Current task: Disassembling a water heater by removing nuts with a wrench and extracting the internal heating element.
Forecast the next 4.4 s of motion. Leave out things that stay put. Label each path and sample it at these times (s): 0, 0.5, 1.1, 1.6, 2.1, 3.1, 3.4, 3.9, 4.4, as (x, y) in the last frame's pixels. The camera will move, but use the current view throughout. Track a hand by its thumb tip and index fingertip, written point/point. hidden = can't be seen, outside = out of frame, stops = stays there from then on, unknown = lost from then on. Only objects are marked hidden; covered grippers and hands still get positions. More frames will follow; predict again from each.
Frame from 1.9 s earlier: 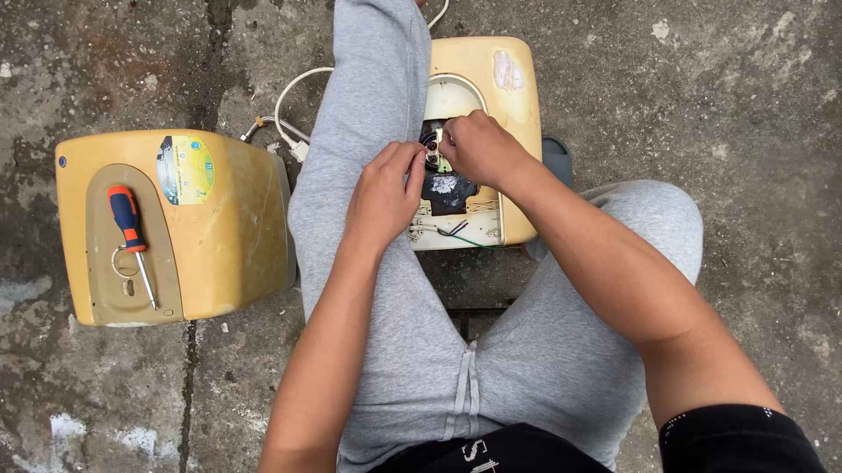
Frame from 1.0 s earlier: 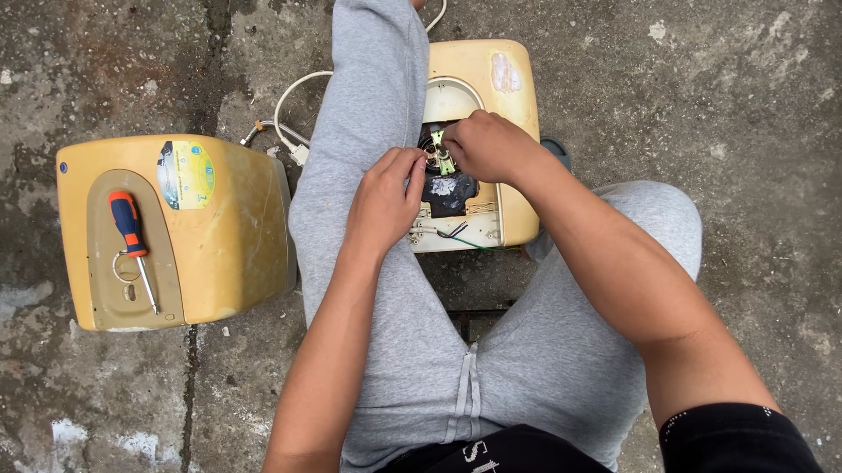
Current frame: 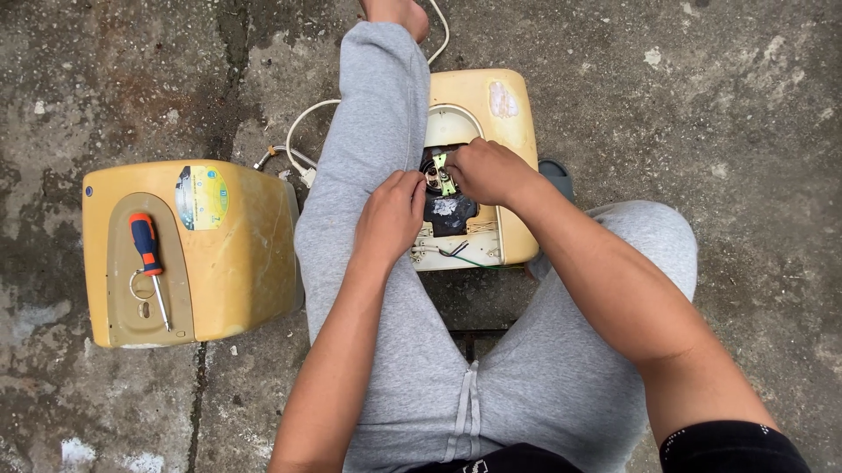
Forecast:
steel combination wrench: (485, 157) (526, 156) (543, 166) (538, 160) (507, 155) (490, 186) (480, 188) stops
brass-coloured metal clamp bracket: (443, 175) (442, 173) (438, 171) (439, 161) (440, 160) (442, 158) (441, 156) hidden hidden
left hand: (420, 185)/(425, 184) (456, 180)/(428, 160) (444, 188)/(423, 159) (434, 179)/(440, 168) (440, 168)/(446, 159) (444, 171)/(442, 169) (441, 187)/(445, 164) (445, 167)/(449, 159) (445, 167)/(448, 158)
right hand: (455, 170)/(457, 176) (537, 152)/(520, 151) (557, 166)/(537, 162) (548, 153)/(531, 156) (502, 151)/(499, 158) (457, 168)/(460, 172) (454, 173)/(459, 183) stops

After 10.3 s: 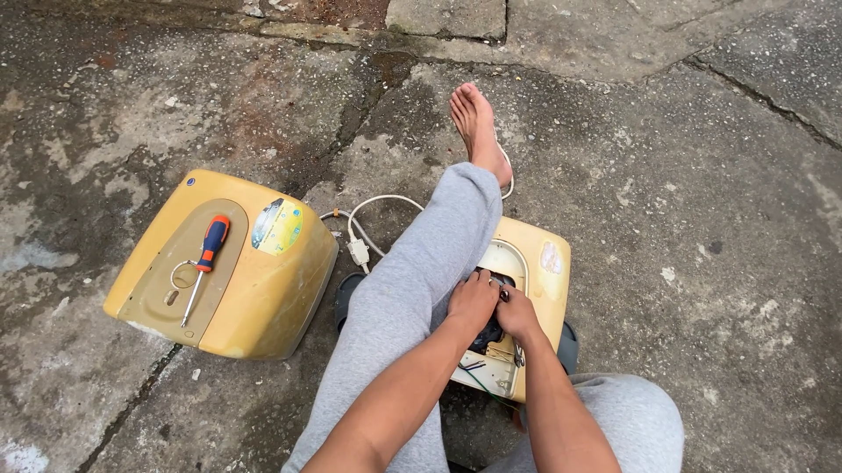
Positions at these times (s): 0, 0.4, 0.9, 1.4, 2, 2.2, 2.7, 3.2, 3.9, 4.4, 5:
steel combination wrench: (513, 331) (513, 330) (502, 295) stops

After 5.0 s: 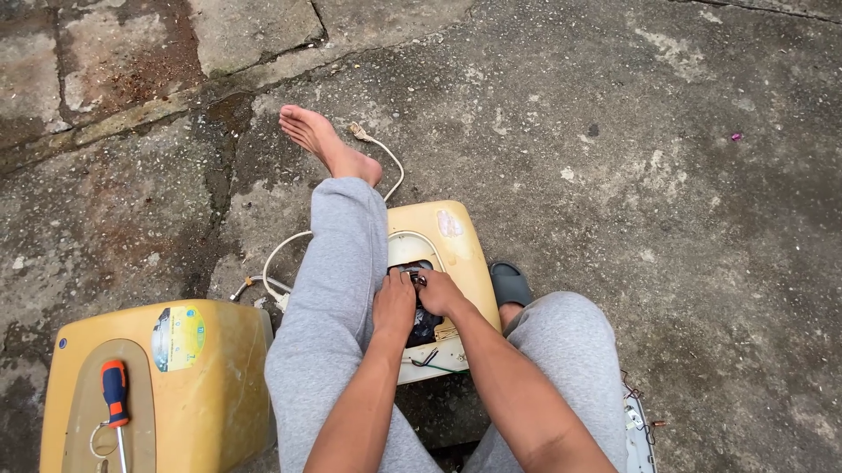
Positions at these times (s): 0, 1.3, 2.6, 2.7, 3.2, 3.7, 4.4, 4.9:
steel combination wrench: (421, 281) (420, 281) (449, 307) stops

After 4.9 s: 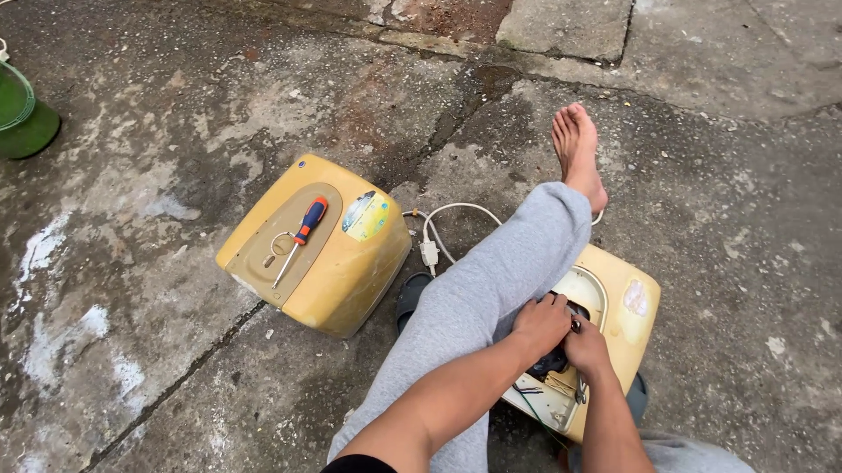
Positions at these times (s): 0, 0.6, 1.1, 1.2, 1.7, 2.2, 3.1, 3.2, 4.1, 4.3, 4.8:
steel combination wrench: (580, 365) (578, 330) (581, 365) (580, 363) (575, 329) (570, 326) (571, 325) (570, 325) hidden hidden hidden
brass-coloured metal clamp bracket: hidden hidden (565, 321) (565, 321) (571, 322) (583, 323) (576, 321) (579, 322) outside outside outside
left hand: (556, 321)/(557, 318) (560, 320)/(560, 317) (548, 314)/(550, 313) (550, 315)/(552, 313) (555, 320)/(556, 318) (566, 319)/(564, 313) (560, 330)/(552, 307) (561, 332)/(554, 307) (648, 428)/(672, 396) outside (690, 448)/(715, 413)
right hand: (564, 326)/(559, 325) (572, 327)/(567, 328) (565, 326)/(566, 329) (565, 325)/(565, 329) (566, 324)/(566, 330) (563, 323)/(563, 328) (566, 323)/(563, 326) (564, 323)/(561, 327) (569, 332)/(567, 327) (585, 344)/(573, 344) (566, 334)/(560, 326)

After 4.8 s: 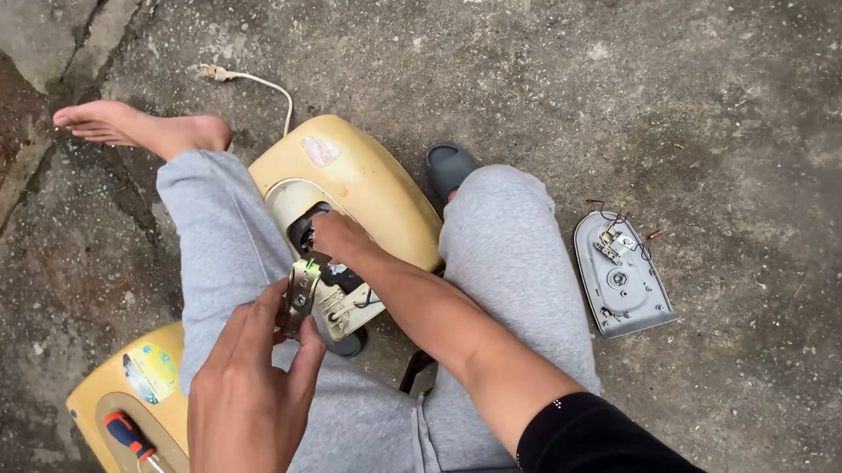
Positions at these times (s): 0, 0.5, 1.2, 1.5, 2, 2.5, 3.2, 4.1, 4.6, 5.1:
steel combination wrench: hidden hidden hidden (319, 226) (357, 228) (354, 236) (357, 239) (349, 239) (348, 235) (365, 229)
brass-coloured metal clamp bracket: (300, 298) (230, 355) (210, 389) (206, 406) outside (116, 453) stops
left hand: (309, 326)/(291, 280) (240, 379)/(217, 345) (207, 414)/(194, 385) (202, 431)/(188, 404) outside (121, 458)/(115, 460) (123, 391)/(116, 378) (320, 245)/(322, 233) (318, 246)/(320, 234) (321, 237)/(326, 241)
right hand: (326, 244)/(324, 239) (329, 237)/(331, 228) (316, 235)/(326, 236) (313, 238)/(325, 236) (325, 226)/(333, 229) (325, 237)/(332, 235) (329, 231)/(335, 241) (318, 232)/(328, 240) (322, 232)/(330, 239) (328, 220)/(333, 223)

